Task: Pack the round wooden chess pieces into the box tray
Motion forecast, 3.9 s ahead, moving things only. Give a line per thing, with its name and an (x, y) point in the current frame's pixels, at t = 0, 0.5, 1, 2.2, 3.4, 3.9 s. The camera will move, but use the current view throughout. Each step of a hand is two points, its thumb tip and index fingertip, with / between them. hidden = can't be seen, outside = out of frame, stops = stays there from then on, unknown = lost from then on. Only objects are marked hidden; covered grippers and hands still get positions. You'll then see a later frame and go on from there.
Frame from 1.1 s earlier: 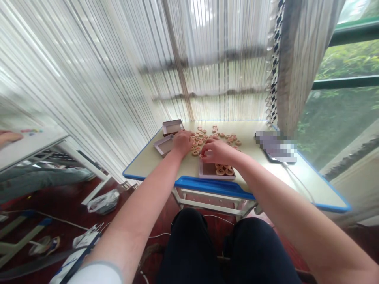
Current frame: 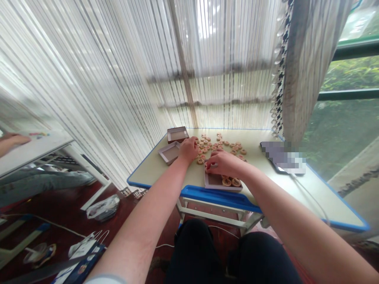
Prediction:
left hand: (196, 146)/(199, 141) (197, 147)/(199, 144) (197, 147)/(199, 145) (214, 141)/(214, 143) (217, 143)/(217, 137) (209, 140)/(211, 137)
right hand: (208, 171)/(208, 169) (210, 170)/(208, 169) (209, 170)/(207, 168) (230, 140)/(229, 137) (224, 147)/(222, 142) (241, 149)/(238, 149)

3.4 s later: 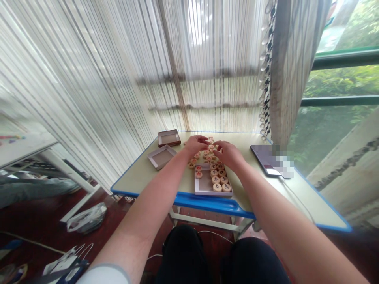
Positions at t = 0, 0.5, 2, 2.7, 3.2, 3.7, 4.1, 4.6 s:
round wooden chess piece with red character: hidden hidden (213, 150) (211, 147) (199, 167) stops
left hand: (208, 147)/(208, 141) (201, 144)/(202, 141) (213, 152)/(213, 153) (211, 147)/(212, 150) (183, 136)/(184, 136) (182, 139)/(184, 136) (184, 140)/(185, 138) (191, 147)/(194, 146)
right hand: (215, 151)/(213, 145) (231, 153)/(228, 152) (214, 151)/(214, 147) (213, 150)/(212, 145) (200, 165)/(200, 162) (199, 168)/(199, 166) stops

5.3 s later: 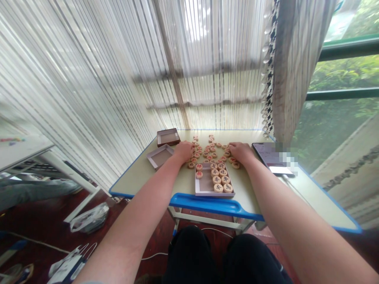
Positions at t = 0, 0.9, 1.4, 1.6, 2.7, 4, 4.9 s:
round wooden chess piece with red character: hidden hidden hidden hidden (220, 147) (206, 155) (200, 171)
left hand: (194, 148)/(194, 148) (188, 147)/(193, 146) (190, 149)/(196, 146) (196, 153)/(202, 152) (201, 151)/(202, 149) (197, 141)/(196, 138) (195, 145)/(196, 143)
right hand: (231, 145)/(230, 144) (233, 146)/(233, 143) (230, 148)/(230, 145) (231, 148)/(228, 146) (225, 149)/(223, 147) (207, 159)/(208, 154) (200, 177)/(203, 171)

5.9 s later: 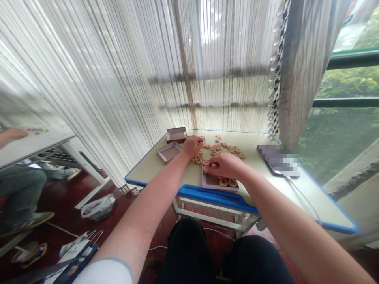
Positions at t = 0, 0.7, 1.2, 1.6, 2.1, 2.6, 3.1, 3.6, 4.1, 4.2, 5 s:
round wooden chess piece with red character: hidden hidden hidden hidden (208, 150) (215, 144) (216, 145) (214, 154) (208, 177) stops
left hand: (201, 142)/(203, 142) (203, 144)/(205, 143) (203, 147)/(209, 143) (214, 149)/(218, 146) (210, 149)/(210, 148) (215, 145)/(213, 140) (217, 146)/(215, 139) (203, 132)/(199, 128) (197, 136)/(196, 132) (198, 138)/(198, 133) (202, 144)/(202, 143)
right hand: (207, 171)/(211, 168) (208, 161)/(204, 161) (232, 148)/(229, 144) (231, 149)/(227, 145) (229, 149)/(227, 145) (220, 148)/(218, 142) (217, 149)/(215, 141) (215, 156)/(216, 150) (211, 183)/(208, 178) (210, 182)/(207, 177) (208, 177)/(207, 178)

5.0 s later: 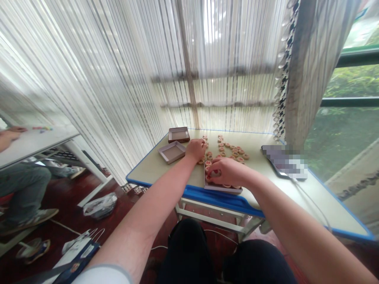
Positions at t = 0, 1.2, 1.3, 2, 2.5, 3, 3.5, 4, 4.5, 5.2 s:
left hand: (205, 144)/(205, 143) (191, 135)/(194, 132) (191, 133)/(194, 134) (195, 145)/(197, 142) (190, 144)/(194, 142) (193, 147)/(195, 147) (213, 143)/(208, 144) (216, 145)/(211, 149) (217, 150)/(211, 146) (215, 144)/(206, 144)
right hand: (211, 178)/(209, 179) (231, 147)/(231, 143) (233, 148)/(238, 143) (239, 154)/(237, 149) (237, 149)/(237, 145) (238, 145)/(243, 139) (240, 143)/(238, 141) (236, 148)/(234, 145) (231, 144)/(231, 145) (230, 144)/(228, 140)

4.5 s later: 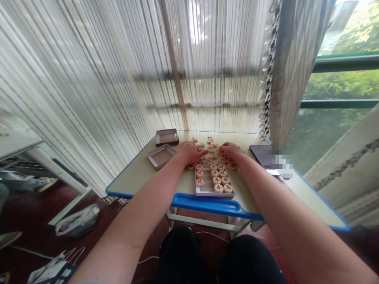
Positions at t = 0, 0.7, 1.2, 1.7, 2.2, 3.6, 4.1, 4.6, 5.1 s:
left hand: (208, 153)/(201, 148) (205, 147)/(197, 147) (196, 140)/(192, 146) (193, 146)/(196, 146) (188, 147)/(194, 145) (191, 151)/(197, 150) (190, 148)/(195, 145) (195, 151)/(195, 149) (195, 153)/(194, 152)
right hand: (221, 146)/(221, 147) (220, 146)/(218, 141) (227, 147)/(223, 145) (225, 146)/(221, 144) (219, 147)/(215, 144) (231, 153)/(228, 148) (235, 157)/(229, 150) (230, 153)/(228, 150) (214, 151)/(209, 149)

